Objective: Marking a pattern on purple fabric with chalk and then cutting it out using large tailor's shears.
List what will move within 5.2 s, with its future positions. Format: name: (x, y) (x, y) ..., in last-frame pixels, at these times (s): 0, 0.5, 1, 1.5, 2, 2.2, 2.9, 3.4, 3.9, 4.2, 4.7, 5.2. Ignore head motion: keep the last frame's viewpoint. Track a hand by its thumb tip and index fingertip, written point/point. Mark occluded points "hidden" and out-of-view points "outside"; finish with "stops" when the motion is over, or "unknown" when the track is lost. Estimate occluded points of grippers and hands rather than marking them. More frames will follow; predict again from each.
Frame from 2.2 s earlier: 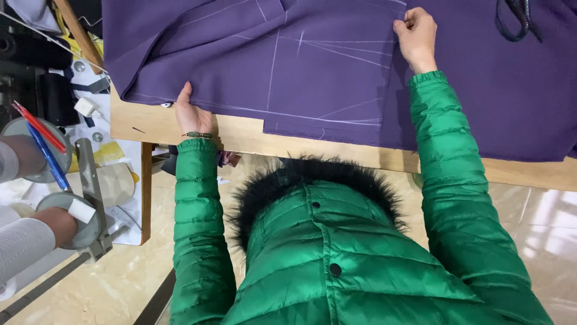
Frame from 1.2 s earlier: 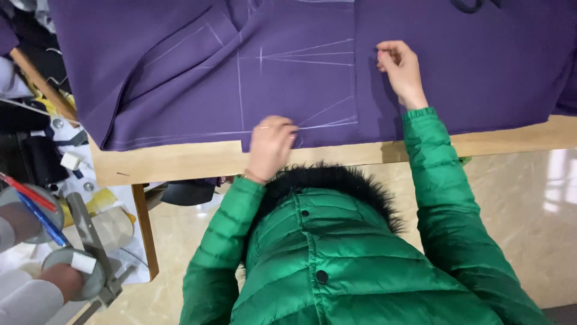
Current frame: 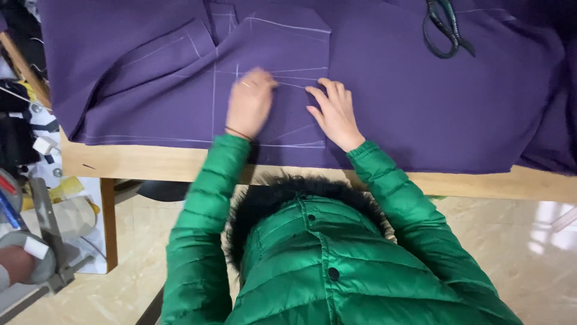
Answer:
left hand: (271, 89)/(277, 84) (221, 32)/outside outside (259, 90)/(265, 80) (309, 87)/(322, 63) (320, 86)/(333, 63) (230, 138)/(229, 109) (232, 164)/(237, 151) (228, 146)/(227, 145) (226, 148)/(224, 148) (224, 175)/(223, 172) (190, 144)/(187, 134)
right hand: (310, 105)/(309, 90) (303, 105)/(305, 88) (295, 108)/(292, 90) (271, 109)/(278, 89) (272, 125)/(285, 105) (289, 133)/(305, 114) (334, 151)/(334, 146) (317, 167)/(321, 161) (327, 150)/(329, 152) (326, 151)/(329, 154) (320, 145)/(320, 139) (324, 137)/(325, 129)

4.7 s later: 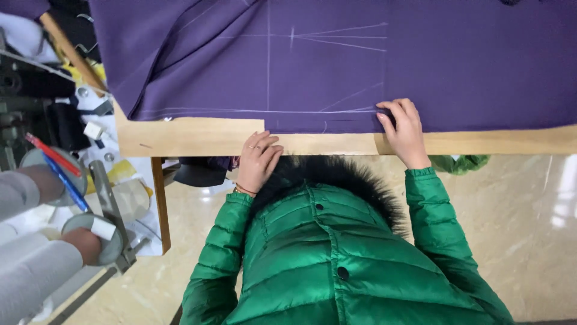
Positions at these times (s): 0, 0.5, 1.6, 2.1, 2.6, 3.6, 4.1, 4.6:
left hand: (282, 151)/(281, 148) (246, 122)/(245, 110) (274, 105)/(268, 77) (320, 130)/(319, 97) (398, 124)/(398, 90) (374, 132)/(362, 113) (381, 127)/(362, 109) (377, 127)/(360, 107)
right hand: (380, 113)/(380, 106) (383, 104)/(384, 96) (381, 96)/(383, 84) (387, 99)/(390, 86) (504, 46)/(511, 30) outside outside unknown

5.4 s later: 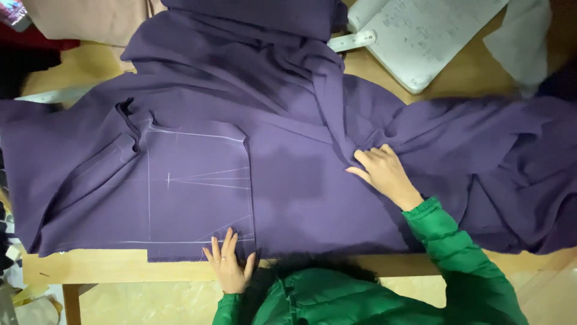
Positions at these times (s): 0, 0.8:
right hand: (348, 167)/(363, 162) (347, 59)/(339, 39)

